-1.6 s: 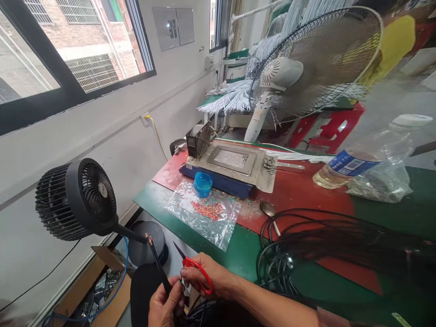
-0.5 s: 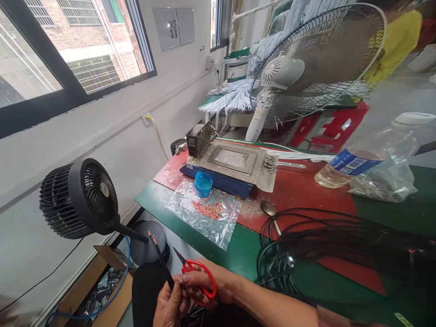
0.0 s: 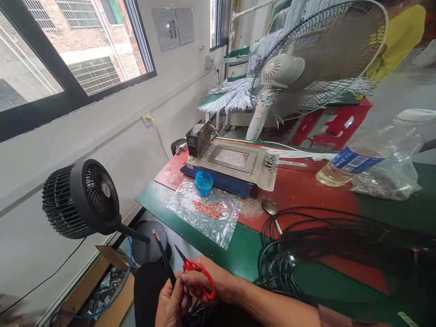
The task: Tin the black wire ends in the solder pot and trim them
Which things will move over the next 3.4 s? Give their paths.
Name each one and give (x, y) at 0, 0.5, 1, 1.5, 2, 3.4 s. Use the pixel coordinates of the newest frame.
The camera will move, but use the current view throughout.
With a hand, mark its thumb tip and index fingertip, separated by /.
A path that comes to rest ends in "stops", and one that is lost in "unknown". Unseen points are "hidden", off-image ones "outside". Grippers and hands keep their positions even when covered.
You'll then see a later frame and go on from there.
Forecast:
right hand: (182, 276)/(192, 291) (181, 287)/(187, 297) (180, 273)/(190, 293) (179, 275)/(189, 290) (180, 272)/(189, 290) (184, 273)/(196, 285)

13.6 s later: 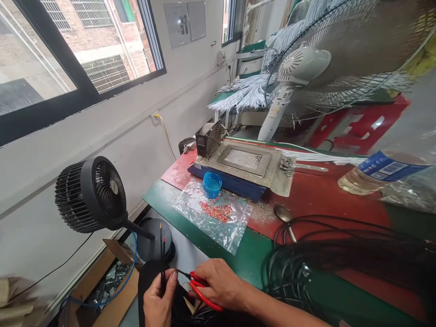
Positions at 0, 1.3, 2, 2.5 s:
red-handled scissors: (198, 282) (201, 266) (202, 270) (202, 270)
bunch of black wires: (163, 274) (178, 274) (181, 272) (178, 274)
left hand: (176, 272)/(174, 271) (189, 280)/(189, 278) (190, 281)/(192, 285) (188, 281)/(188, 279)
right hand: (192, 294)/(207, 293) (191, 274)/(199, 292) stops

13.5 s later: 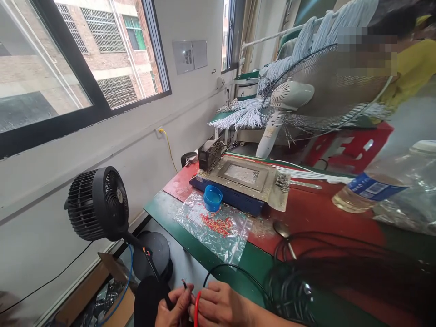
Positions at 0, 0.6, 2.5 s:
red-handled scissors: (197, 304) (197, 305) (202, 263)
bunch of black wires: (163, 292) (165, 291) (185, 293)
right hand: (196, 318)/(199, 317) (196, 322)/(205, 320) (189, 278)/(191, 276)

